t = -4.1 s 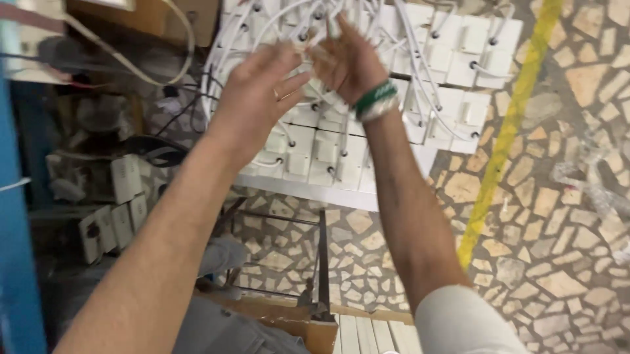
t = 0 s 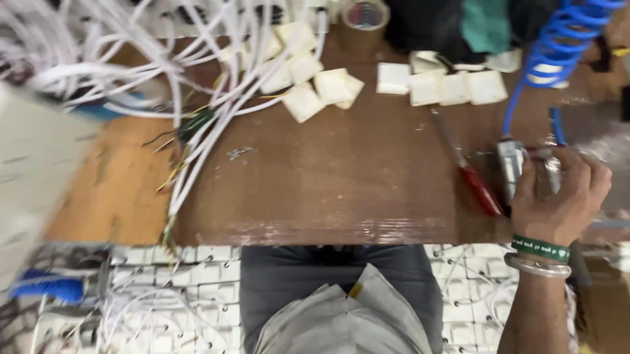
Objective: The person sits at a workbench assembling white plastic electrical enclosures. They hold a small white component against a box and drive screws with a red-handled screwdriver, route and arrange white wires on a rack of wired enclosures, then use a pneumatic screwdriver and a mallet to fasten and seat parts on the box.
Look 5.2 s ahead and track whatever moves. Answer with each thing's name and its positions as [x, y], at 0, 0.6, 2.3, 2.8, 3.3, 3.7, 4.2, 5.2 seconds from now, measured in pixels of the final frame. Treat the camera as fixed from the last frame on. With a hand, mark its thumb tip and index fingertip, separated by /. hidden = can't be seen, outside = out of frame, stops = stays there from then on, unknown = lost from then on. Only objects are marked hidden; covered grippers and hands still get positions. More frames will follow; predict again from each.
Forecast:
white enclosure box with cable: [34, 177] [336, 243] hidden [462, 113] [406, 137] [398, 139] [350, 176] [349, 159]
left hand: [23, 249]/[25, 264] [298, 293]/[268, 239] [377, 190]/[384, 184] [258, 159]/[256, 158] [253, 155]/[253, 151] [366, 176]/[352, 89] [321, 212]/[295, 136] [280, 183]/[291, 140]
right hand: [535, 166]/[552, 154] [471, 176]/[411, 161] unknown

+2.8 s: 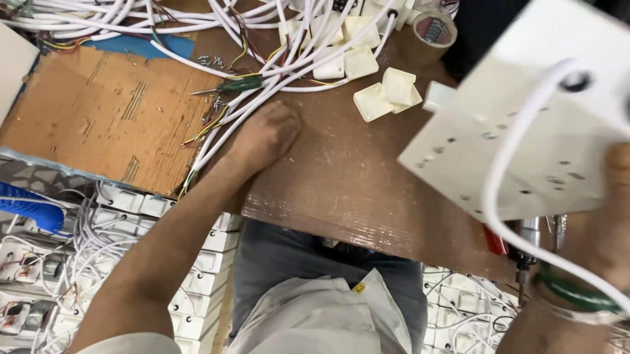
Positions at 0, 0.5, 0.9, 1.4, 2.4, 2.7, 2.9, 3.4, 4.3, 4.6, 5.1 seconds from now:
white enclosure box with cable: [532, 123] [472, 135] [485, 133] [441, 159] [427, 143] [431, 135] [431, 135] [439, 148] [419, 167] [407, 164] [403, 160]
left hand: [299, 129]/[295, 128] [304, 123]/[304, 119] [429, 165]/[437, 75] [382, 191]/[377, 110] [343, 155]/[350, 116] [316, 77]/[326, 74] [347, 77]/[343, 54] [345, 184]/[366, 113] [351, 191]/[366, 124] [339, 170]/[327, 117] [293, 126]/[326, 112]
right hand: [625, 143]/[620, 122] [503, 187]/[505, 150] [423, 203]/[481, 170] [532, 238]/[559, 165] [619, 281]/outside outside [543, 225]/[596, 202] [538, 173]/[548, 101] [584, 168]/[509, 150] [548, 161]/[498, 141] [516, 168]/[503, 134]

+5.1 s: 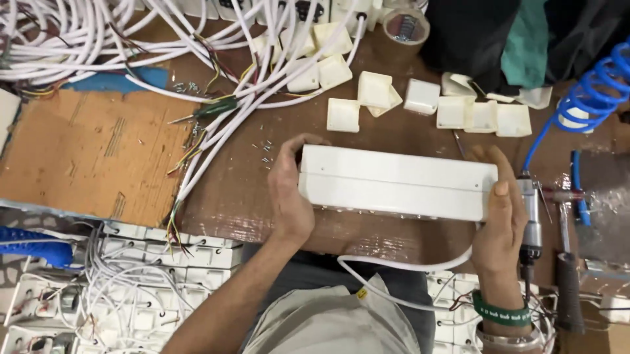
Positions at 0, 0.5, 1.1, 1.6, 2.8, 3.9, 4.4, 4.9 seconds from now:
white enclosure box with cable: [396, 184] [406, 183] [410, 189] [403, 190] [392, 188] [402, 192] [387, 186] [384, 184]
red-headed mallet with black grip: [567, 256] [567, 256] [567, 256] [621, 251] [506, 234] [286, 191] [271, 215] [269, 219]
left hand: [288, 157]/[318, 140] [451, 220]/[439, 143] [452, 228]/[449, 154] [450, 226]/[441, 154] [446, 226]/[428, 153] [275, 186]/[303, 191] [262, 213]/[275, 223] [264, 217]/[270, 226]
right hand: [503, 185]/[489, 149] [546, 206]/[516, 167] [563, 225]/[574, 210] [618, 257]/outside [495, 243]/[503, 236] [364, 233]/[400, 139] [338, 212]/[351, 145] [335, 210]/[350, 143]

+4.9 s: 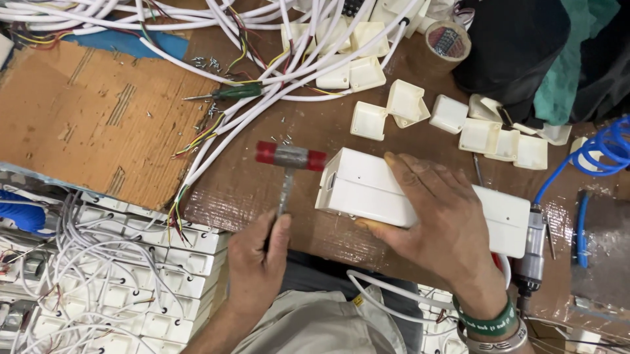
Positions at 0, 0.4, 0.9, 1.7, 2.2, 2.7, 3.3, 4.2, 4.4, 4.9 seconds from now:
white enclosure box with cable: [423, 204] [431, 203] [438, 199] stops
red-headed mallet with black grip: [280, 218] [278, 214] [388, 249] [590, 251] stops
silver pneumatic screwdriver: [532, 251] [532, 251] [532, 251] [532, 251] [532, 251] [532, 251] [532, 251] outside outside outside
red-handled screwdriver: [495, 260] [495, 260] [495, 260] [495, 260] [572, 260] [550, 257] [520, 253] [487, 249] stops
left hand: [286, 222]/[290, 231] [284, 222]/[291, 229] [372, 286]/[393, 264] [348, 214]/[344, 208] [241, 147]/[239, 136] [290, 167]/[294, 160] [275, 154]/[266, 152] [453, 289]/[462, 272] [458, 280]/[467, 264] [459, 282]/[468, 266]
right hand: [363, 222]/[391, 156] [369, 222]/[395, 156] [455, 326]/[461, 259] [539, 258]/[563, 241] [568, 281]/[580, 263] unknown

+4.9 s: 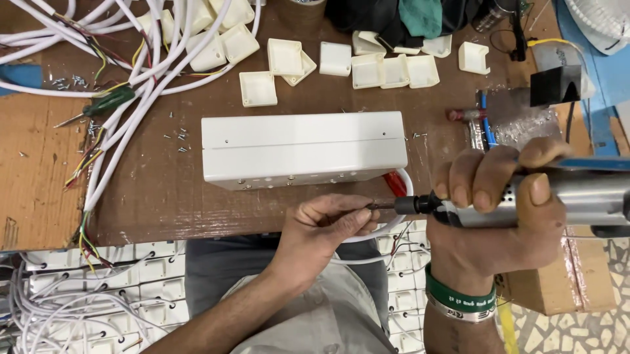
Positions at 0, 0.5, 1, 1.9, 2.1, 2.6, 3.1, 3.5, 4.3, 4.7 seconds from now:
white enclosure box with cable: [304, 149] [304, 149] [304, 149] [304, 149] [304, 149] [291, 148] stops
silver pneumatic screwdriver: [537, 200] [528, 193] [521, 194] [520, 69] [501, 54] [482, 57] [476, 44] [484, 31] [484, 39] [486, 44]
left hand: [363, 222]/[370, 204] [361, 219]/[367, 203] [359, 219]/[364, 203] [380, 137]/[371, 107] [374, 135]/[366, 87] [386, 182]/[354, 106] [380, 167]/[354, 121] [384, 169]/[354, 125] [380, 169]/[355, 121] [379, 167]/[354, 114]
right hand: [534, 183]/[537, 163] [533, 176]/[532, 153] [525, 173]/[521, 153] [447, 61]/[475, 16] [418, 59]/[432, 24] [387, 82]/[399, 42] [379, 85]/[395, 47] [402, 71]/[411, 36] [401, 75]/[407, 46] [404, 61]/[419, 21]

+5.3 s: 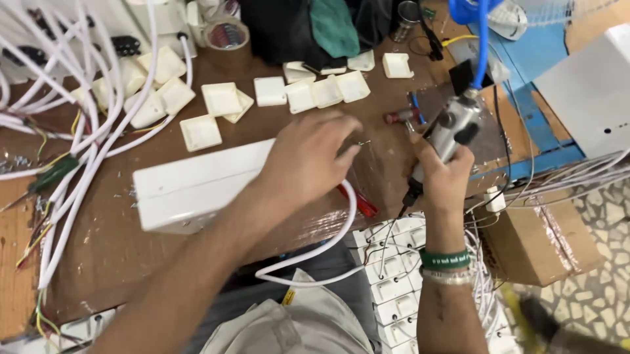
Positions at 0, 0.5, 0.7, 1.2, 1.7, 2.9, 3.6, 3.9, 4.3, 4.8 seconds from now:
white enclosure box with cable: [236, 183] [236, 183] [236, 183] [236, 183] [236, 183] [236, 183] [245, 200] stops
silver pneumatic screwdriver: [445, 141] [503, 165] [503, 164] [580, 164] [333, 196] [134, 131] [114, 129] [121, 132] [134, 132] [114, 140]
small metal screw: hidden hidden hidden [383, 181] [224, 230] [158, 213] hidden hidden hidden hidden
left hand: [349, 148]/[349, 132] [352, 140]/[357, 131] [356, 142]/[355, 136] [377, 189]/[388, 178] [227, 245]/[223, 228] [174, 214]/[120, 177] [210, 212]/[160, 179] [201, 210]/[155, 181] stops
right hand: [413, 138]/[418, 147] [465, 159]/[467, 155] [468, 159]/[471, 154] [569, 160]/[564, 117] [383, 179]/[361, 169] [93, 160]/[81, 116] [66, 179]/[50, 140] [78, 177]/[55, 143] [81, 180]/[82, 147] [65, 188]/[72, 154]

